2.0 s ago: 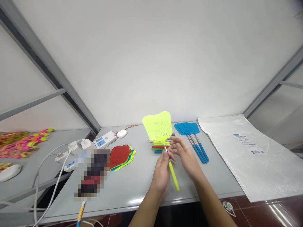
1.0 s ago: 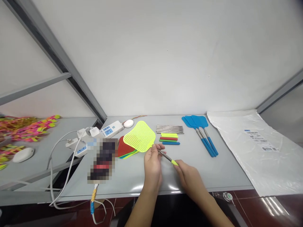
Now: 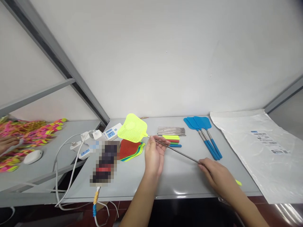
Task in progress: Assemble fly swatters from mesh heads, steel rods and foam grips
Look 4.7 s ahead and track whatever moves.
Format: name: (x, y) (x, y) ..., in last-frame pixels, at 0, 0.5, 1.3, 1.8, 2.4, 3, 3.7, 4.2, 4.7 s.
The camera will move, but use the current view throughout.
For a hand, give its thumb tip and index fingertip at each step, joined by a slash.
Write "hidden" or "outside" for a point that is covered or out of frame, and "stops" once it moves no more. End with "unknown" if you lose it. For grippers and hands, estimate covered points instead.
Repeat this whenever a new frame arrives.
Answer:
neon yellow fly swatter: (170, 148) (168, 143) (142, 138) (140, 138) (141, 137) (138, 133) (158, 144) (172, 149) (186, 149)
left hand: (151, 135)/(157, 138) (152, 132)/(159, 133) (129, 127)/(137, 134) (117, 129)/(128, 132) (138, 133)/(147, 140) (151, 137)/(160, 144) (140, 135)/(151, 134) (165, 144)/(176, 151) (185, 144)/(194, 154)
right hand: (202, 166)/(200, 167) (202, 162)/(200, 162) (215, 170)/(212, 171) (223, 166)/(223, 167) (220, 166)/(220, 166) (217, 169)/(218, 171) (216, 175)/(216, 178) (204, 177)/(207, 183) (205, 170)/(206, 184)

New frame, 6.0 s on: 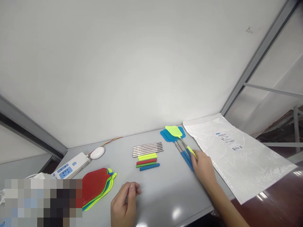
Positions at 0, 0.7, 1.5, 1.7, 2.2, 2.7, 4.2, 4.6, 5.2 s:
red mesh swatter head: (95, 184) (95, 184) (95, 184) (95, 184) (95, 184) (98, 180) (98, 185) (90, 197) (95, 195)
telescopic steel rod: hidden hidden hidden hidden hidden (147, 146) (145, 148) (141, 145) (138, 160)
left hand: (135, 186)/(140, 193) (133, 187)/(138, 193) (102, 196)/(97, 186) (104, 196)/(100, 181) (102, 196)/(106, 186) (108, 177)/(105, 168) (110, 179)/(109, 169) (113, 182)/(114, 173) (95, 215)/(96, 200)
right hand: (192, 154)/(191, 153) (190, 157)/(189, 153) (169, 186)/(167, 179) (166, 191)/(163, 184) (163, 183)/(161, 179) (162, 141)/(160, 141) (157, 144)/(158, 146) (153, 140)/(154, 142) (161, 139)/(162, 138)

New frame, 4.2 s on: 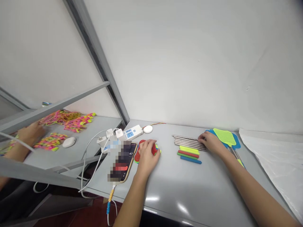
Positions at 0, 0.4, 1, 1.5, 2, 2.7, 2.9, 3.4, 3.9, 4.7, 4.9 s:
red mesh swatter head: (148, 149) (143, 155) (146, 155) (173, 168) (188, 181) stops
telescopic steel rod: (187, 137) (185, 133) (204, 145) (259, 178) (243, 170) (234, 166) (236, 165) (233, 167) (232, 171) (232, 169) (245, 171)
red foam grip: (188, 153) (188, 153) (188, 153) (188, 153) (188, 153) (189, 153) (189, 144) (184, 151) (178, 158) (185, 147) (193, 154)
left hand: (158, 150)/(158, 142) (160, 152)/(161, 146) (147, 168)/(148, 159) (166, 164)/(168, 164) (192, 158)/(188, 160) (184, 147)/(185, 149) (182, 145)/(182, 144) (187, 152)/(189, 152) unknown
right hand: (200, 139)/(200, 141) (198, 134)/(198, 136) (234, 135)/(233, 135) (292, 158)/(288, 160) (209, 154)/(208, 156) (196, 154)/(198, 156) (197, 151)/(198, 150) (192, 158)/(193, 155) (195, 165)/(194, 166) (195, 159)/(195, 157) (202, 151)/(204, 152)

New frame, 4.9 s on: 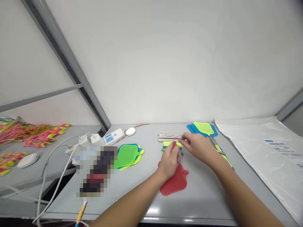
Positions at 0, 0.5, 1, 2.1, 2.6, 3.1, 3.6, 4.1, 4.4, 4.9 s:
telescopic steel rod: (218, 151) (193, 132) (183, 136) (206, 136) (201, 139) (196, 139) (211, 129) (205, 134) (201, 130) (205, 139)
red foam grip: (174, 147) (184, 155) (182, 153) (198, 150) (196, 151) (194, 153) (200, 147) (197, 152) (197, 152) (208, 139)
left hand: (178, 144)/(179, 155) (189, 150)/(188, 158) (186, 150)/(187, 158) (181, 153)/(186, 145) (179, 152)/(184, 145) (180, 149)/(183, 147) (195, 160)/(190, 164) (191, 161)/(185, 166) (192, 164)/(185, 167) (189, 163)/(185, 168)
right hand: (182, 142)/(184, 143) (210, 98)/(206, 112) (185, 117)/(185, 130) (204, 125)/(207, 140) (197, 131)/(201, 146) (193, 130)/(199, 143) (217, 115)/(214, 127) (206, 122)/(203, 129) (199, 128)/(191, 135) (208, 138)/(204, 145)

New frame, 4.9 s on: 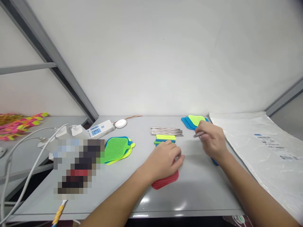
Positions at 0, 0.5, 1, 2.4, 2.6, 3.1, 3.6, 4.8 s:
red mesh swatter head: (165, 173) (168, 168) (159, 176) (149, 176) (149, 173) (152, 129) (141, 126) (140, 118)
telescopic steel rod: (201, 133) (191, 147) (186, 155) (172, 155) (171, 155) (178, 131) (167, 139) (157, 140)
red foam grip: (202, 132) (217, 119) (207, 127) (202, 137) (205, 138) (211, 135) hidden (169, 156)
left hand: (182, 158)/(178, 163) (183, 167)/(184, 162) (180, 162)/(174, 166) (167, 149)/(167, 149) (167, 148)/(166, 148) (148, 105)/(146, 99) (151, 127)/(160, 125) (149, 123)/(160, 127)
right hand: (205, 132)/(199, 139) (195, 133)/(201, 140) (188, 141)/(194, 148) (175, 142)/(182, 149) (174, 144)/(182, 151) (182, 133)/(185, 135) (172, 144)/(172, 145) (165, 148)/(165, 159)

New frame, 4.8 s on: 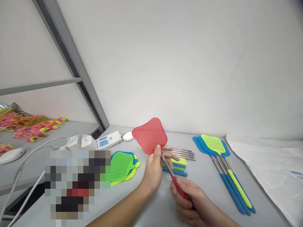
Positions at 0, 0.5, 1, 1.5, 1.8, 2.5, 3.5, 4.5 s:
red mesh swatter head: (150, 136) (169, 137) (163, 139) (132, 121) (131, 125) (153, 132) (138, 116) (114, 95)
telescopic steel rod: (168, 166) (177, 176) (177, 171) (160, 164) (161, 175) (173, 180) (171, 172) (157, 152)
red foam grip: (180, 190) (182, 204) (190, 210) (192, 221) outside hidden outside outside
left hand: (160, 145)/(171, 150) (177, 160)/(187, 173) (175, 158)/(184, 172) (146, 134)/(152, 142) (145, 140)/(153, 149) (162, 151)/(171, 163) (164, 152)/(171, 164) (158, 148)/(165, 162)
right hand: (177, 177)/(176, 194) (175, 180)/(181, 207) (175, 175)/(179, 201) (169, 187)/(180, 211) (168, 199)/outside (172, 189)/(184, 218) (176, 189)/(191, 220) (173, 191)/(190, 211)

